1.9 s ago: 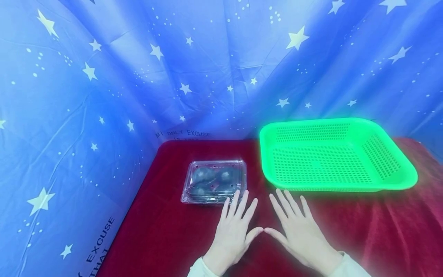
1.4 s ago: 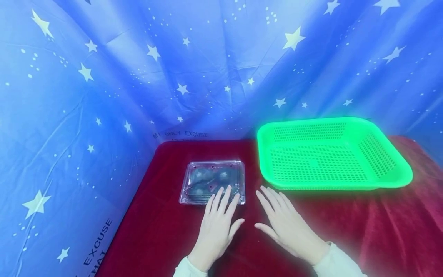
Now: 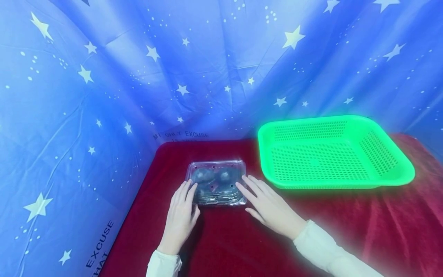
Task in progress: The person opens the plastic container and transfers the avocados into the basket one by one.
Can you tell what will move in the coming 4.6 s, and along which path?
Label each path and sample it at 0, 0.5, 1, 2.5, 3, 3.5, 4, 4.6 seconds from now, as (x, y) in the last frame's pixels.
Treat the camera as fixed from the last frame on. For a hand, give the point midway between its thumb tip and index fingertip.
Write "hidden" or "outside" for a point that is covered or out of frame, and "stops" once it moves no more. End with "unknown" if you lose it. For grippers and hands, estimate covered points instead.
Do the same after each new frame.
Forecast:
right hand: (249, 199) (246, 197) (244, 197) (243, 193) stops

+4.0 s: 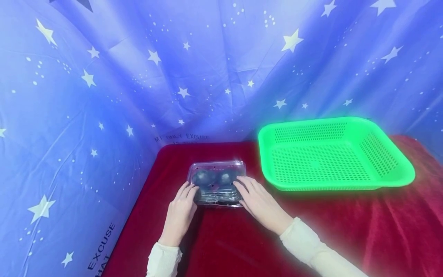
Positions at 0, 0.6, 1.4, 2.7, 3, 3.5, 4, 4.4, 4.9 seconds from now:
left hand: (200, 195) (201, 195) (199, 191) (196, 182) (195, 178) (192, 171) (189, 166) (188, 163) (187, 164)
right hand: (243, 194) (243, 193) (243, 194) (241, 181) (240, 177) (240, 172) (240, 166) (241, 161) (242, 157)

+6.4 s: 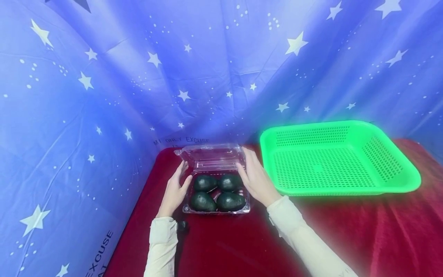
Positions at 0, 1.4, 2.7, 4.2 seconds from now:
left hand: (194, 168) (193, 173) (193, 186) (193, 186)
right hand: (245, 155) (246, 160) (232, 197) (229, 201)

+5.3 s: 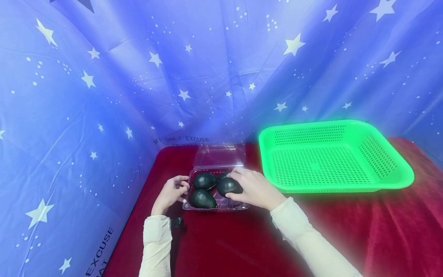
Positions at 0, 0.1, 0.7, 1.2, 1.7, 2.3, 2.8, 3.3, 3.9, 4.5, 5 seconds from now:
dark green avocado: (230, 187) (232, 185) (243, 177) (251, 171) (260, 167) (274, 163) (282, 162) (284, 165) (285, 170) (285, 172) (286, 174)
right hand: (232, 189) (234, 187) (245, 178) (253, 171) (262, 167) (275, 163) (282, 161) (287, 164) (288, 168) (288, 172) (289, 172)

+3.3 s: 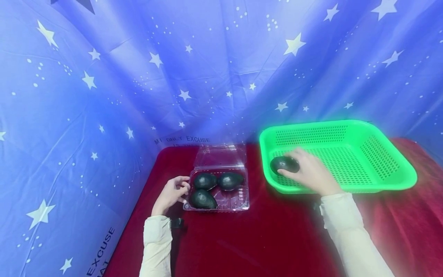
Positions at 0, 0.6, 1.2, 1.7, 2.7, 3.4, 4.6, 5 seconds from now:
dark green avocado: (284, 165) (286, 170) (286, 173) (287, 175) (288, 178) stops
right hand: (287, 164) (289, 169) (289, 172) (289, 173) (287, 166) (266, 164) (242, 169) (237, 174)

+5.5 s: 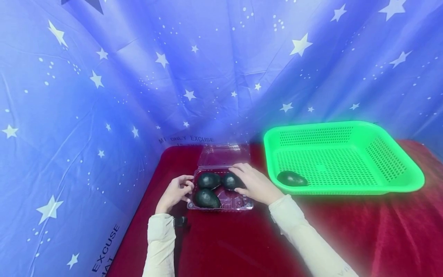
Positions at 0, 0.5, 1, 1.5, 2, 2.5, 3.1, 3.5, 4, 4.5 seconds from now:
dark green avocado: (234, 182) (234, 182) (234, 182) (233, 185) (232, 183) (234, 177) (242, 167) (251, 161) (260, 156) (268, 155)
right hand: (238, 179) (236, 184) (236, 185) (234, 187) (234, 185) (236, 178) (245, 167) (255, 161) (264, 156) (271, 154)

